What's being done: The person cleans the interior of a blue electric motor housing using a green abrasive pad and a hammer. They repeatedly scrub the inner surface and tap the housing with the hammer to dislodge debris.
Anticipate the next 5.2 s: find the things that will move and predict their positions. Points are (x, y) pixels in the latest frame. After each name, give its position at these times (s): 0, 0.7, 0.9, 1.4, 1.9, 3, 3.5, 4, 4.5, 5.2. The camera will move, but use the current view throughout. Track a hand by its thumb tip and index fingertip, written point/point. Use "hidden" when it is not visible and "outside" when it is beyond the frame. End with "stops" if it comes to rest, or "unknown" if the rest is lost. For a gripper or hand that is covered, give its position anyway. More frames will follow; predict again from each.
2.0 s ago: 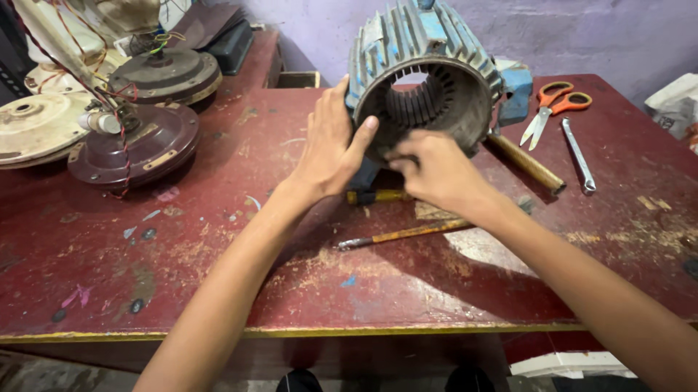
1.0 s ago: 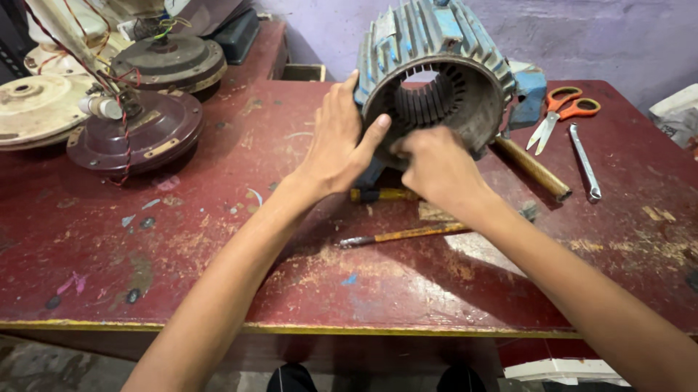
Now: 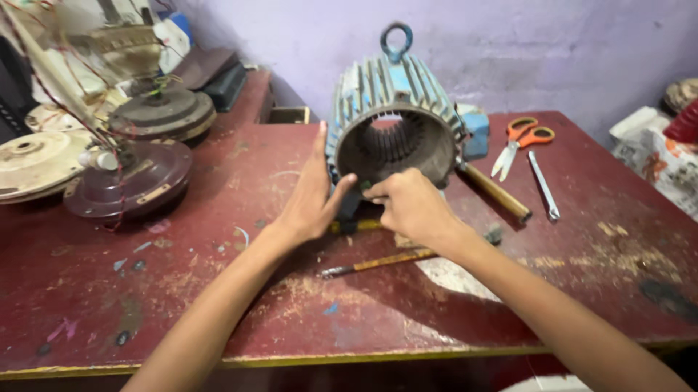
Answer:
right hand: (384, 202)/(369, 191) (379, 195)/(367, 187) (369, 183)/(360, 178) (371, 192)/(359, 184) (374, 189)/(360, 178) (380, 192)/(360, 181) (383, 193)/(360, 178) (414, 184)/(402, 171) (522, 203)/(537, 194) unknown

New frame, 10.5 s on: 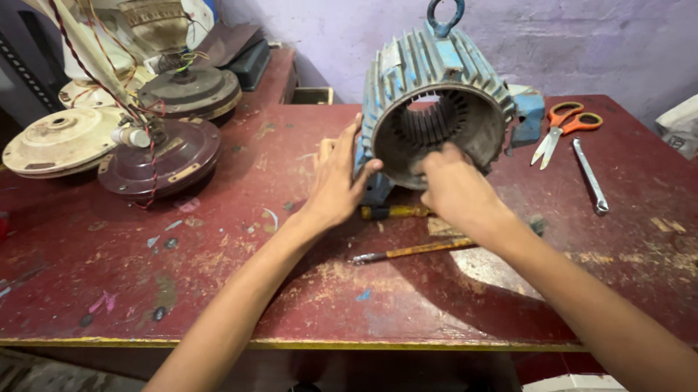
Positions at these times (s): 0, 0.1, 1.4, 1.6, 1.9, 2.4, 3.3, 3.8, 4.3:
right hand: (415, 183)/(405, 163) (416, 182)/(403, 166) (400, 172)/(388, 147) (394, 165)/(382, 141) (390, 158)/(384, 142) (453, 186)/(428, 162) (426, 203)/(406, 182) (426, 207)/(404, 177) (430, 202)/(409, 171)

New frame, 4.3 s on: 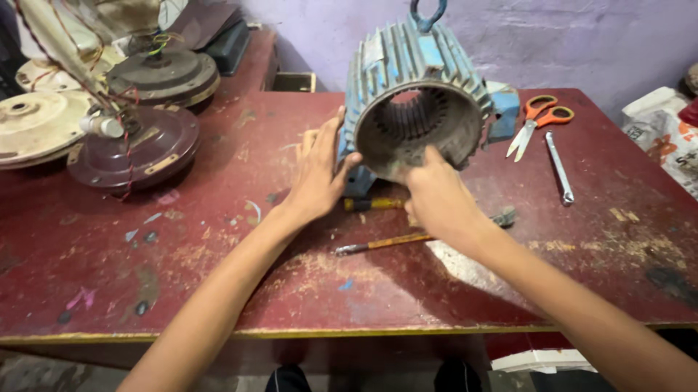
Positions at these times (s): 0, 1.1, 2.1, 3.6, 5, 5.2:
small green abrasive pad: hidden (397, 172) (405, 169) hidden (415, 174) (381, 169)
right hand: (412, 196)/(392, 165) (411, 193)/(390, 171) (415, 191)/(394, 170) (427, 179)/(424, 170) (426, 200)/(410, 177) (408, 198)/(387, 175)

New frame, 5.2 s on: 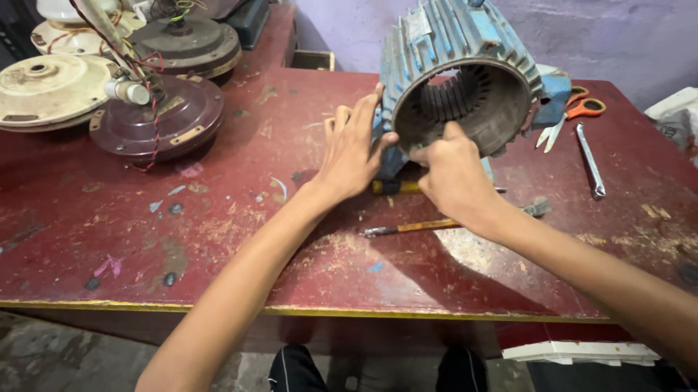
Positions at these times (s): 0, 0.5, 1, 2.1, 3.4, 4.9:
small green abrasive pad: (416, 149) (446, 161) (494, 114) hidden (476, 110) (456, 149)
right hand: (443, 181)/(421, 155) (452, 193)/(441, 157) (497, 154)/(491, 141) (487, 164)/(489, 156) (502, 146)/(489, 137) (437, 168)/(443, 161)

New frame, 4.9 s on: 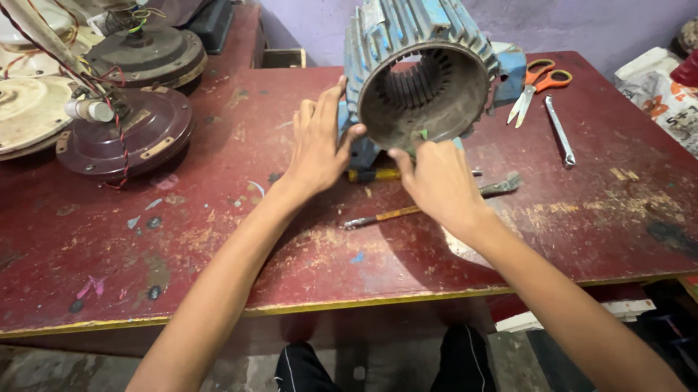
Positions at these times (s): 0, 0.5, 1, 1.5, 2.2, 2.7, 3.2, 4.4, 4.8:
small green abrasive pad: (420, 135) (411, 139) (414, 142) (404, 140) (400, 134) (389, 139) (378, 145) hidden (391, 139)
left hand: (363, 129)/(341, 78) (363, 128)/(342, 78) (362, 128)/(342, 78) (362, 131)/(342, 82) (365, 127)/(343, 78) (364, 128)/(344, 79) (366, 128)/(345, 80) (366, 122)/(347, 78) (338, 105)/(344, 85)
right hand: (403, 155)/(410, 148) (408, 165)/(413, 146) (409, 155)/(411, 143) (406, 159)/(404, 159) (402, 160)/(394, 147) (393, 158)/(385, 148) (382, 148)/(374, 138) (372, 124)/(365, 125) (392, 138)/(384, 131)

